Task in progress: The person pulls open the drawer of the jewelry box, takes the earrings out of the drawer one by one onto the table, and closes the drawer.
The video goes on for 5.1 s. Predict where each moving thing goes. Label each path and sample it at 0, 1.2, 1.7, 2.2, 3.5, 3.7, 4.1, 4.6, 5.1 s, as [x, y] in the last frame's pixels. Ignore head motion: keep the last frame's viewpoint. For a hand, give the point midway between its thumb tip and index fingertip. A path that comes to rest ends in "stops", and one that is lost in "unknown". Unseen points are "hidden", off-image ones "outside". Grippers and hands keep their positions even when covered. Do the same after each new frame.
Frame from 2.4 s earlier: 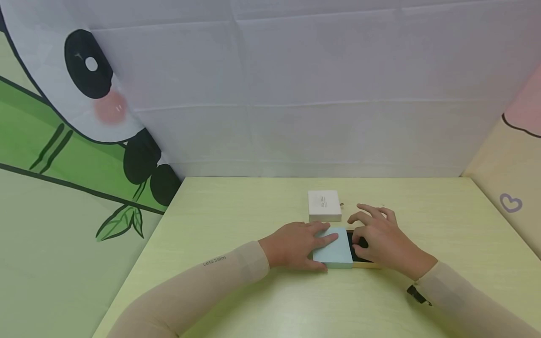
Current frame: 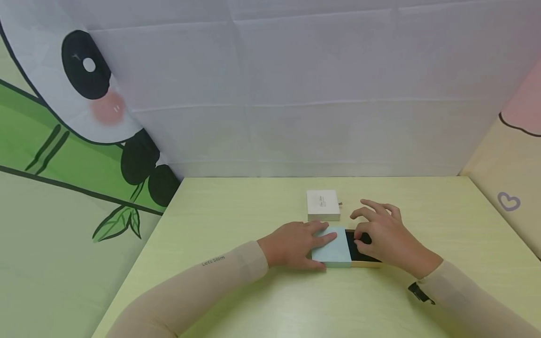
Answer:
small silver earring: [355, 240] [355, 246] [355, 245] [358, 238] [364, 229] [364, 233] [365, 237] stops
right hand: [349, 245] [349, 249] [350, 249] [352, 243] [358, 234] [358, 237] stops

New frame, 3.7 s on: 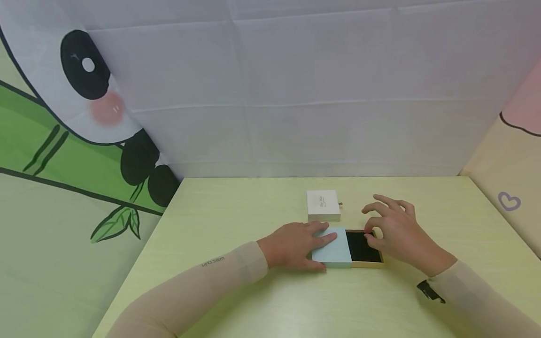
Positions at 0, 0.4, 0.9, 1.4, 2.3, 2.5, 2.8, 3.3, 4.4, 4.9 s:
small silver earring: [364, 234] [365, 238] [367, 237] [368, 237] [374, 224] [375, 224] [377, 223] [379, 221] [386, 231] [387, 235]
right hand: [358, 238] [359, 242] [360, 242] [361, 241] [369, 229] [369, 229] [369, 228] [372, 226] [379, 234] [380, 239]

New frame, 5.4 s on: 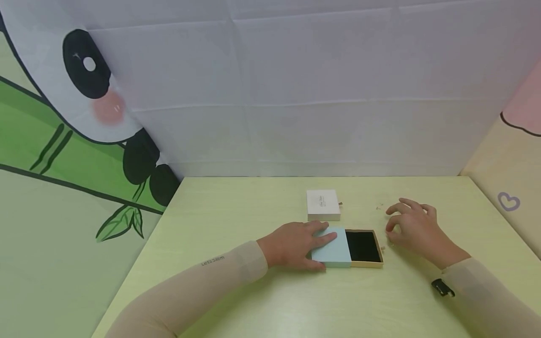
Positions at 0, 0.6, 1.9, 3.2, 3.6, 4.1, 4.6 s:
right hand: [380, 235] [384, 237] [385, 238] [382, 238] [378, 238] [376, 243] [372, 248]

